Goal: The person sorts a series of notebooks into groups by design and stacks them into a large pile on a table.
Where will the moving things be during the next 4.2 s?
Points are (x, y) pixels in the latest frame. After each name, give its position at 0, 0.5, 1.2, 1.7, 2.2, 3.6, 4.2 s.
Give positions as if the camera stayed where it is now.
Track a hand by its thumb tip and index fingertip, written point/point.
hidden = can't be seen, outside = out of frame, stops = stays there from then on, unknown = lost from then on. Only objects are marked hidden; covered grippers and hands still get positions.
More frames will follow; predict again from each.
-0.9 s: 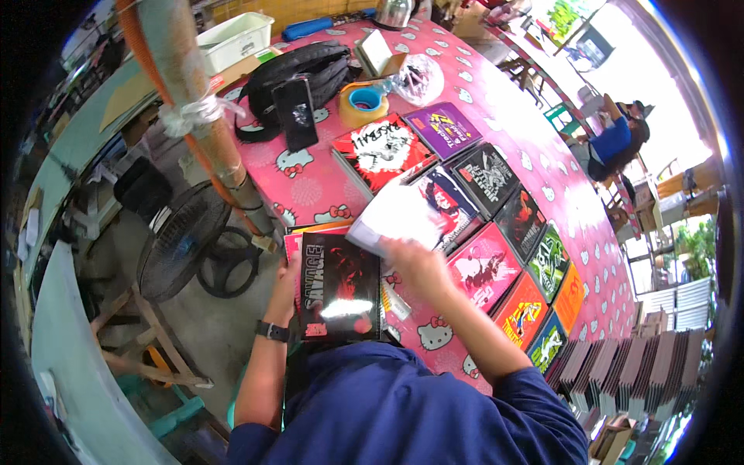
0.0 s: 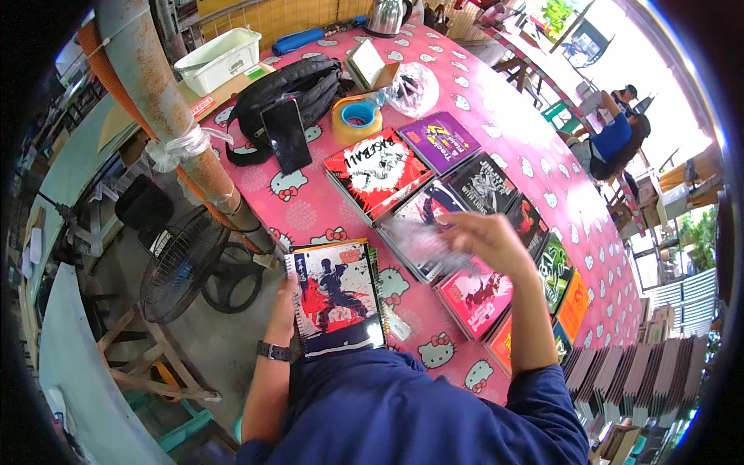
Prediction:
stack of spiral notebooks: (337, 300) (340, 299) (335, 300) (342, 290) (396, 265) (530, 415) (574, 445)
black jujitsu notebook: (421, 244) (340, 299) hidden hidden hidden hidden hidden
red baseball notebook: (377, 170) (359, 167) (332, 302) hidden hidden hidden hidden
purple track and field notebook: (441, 141) (441, 141) (427, 132) (341, 307) hidden (517, 428) hidden
left hand: (306, 282)/(307, 274) (298, 277)/(306, 275) (311, 283)/(313, 277) (326, 309)/(315, 267) (366, 291)/(365, 244) (509, 415)/(529, 392) (564, 436)/(573, 448)
right hand: (460, 224)/(454, 210) (369, 206)/(369, 200) (449, 147)/(452, 148) (376, 303)/(390, 268) (405, 303)/(442, 262) (513, 436)/(542, 427) (575, 460)/(583, 444)

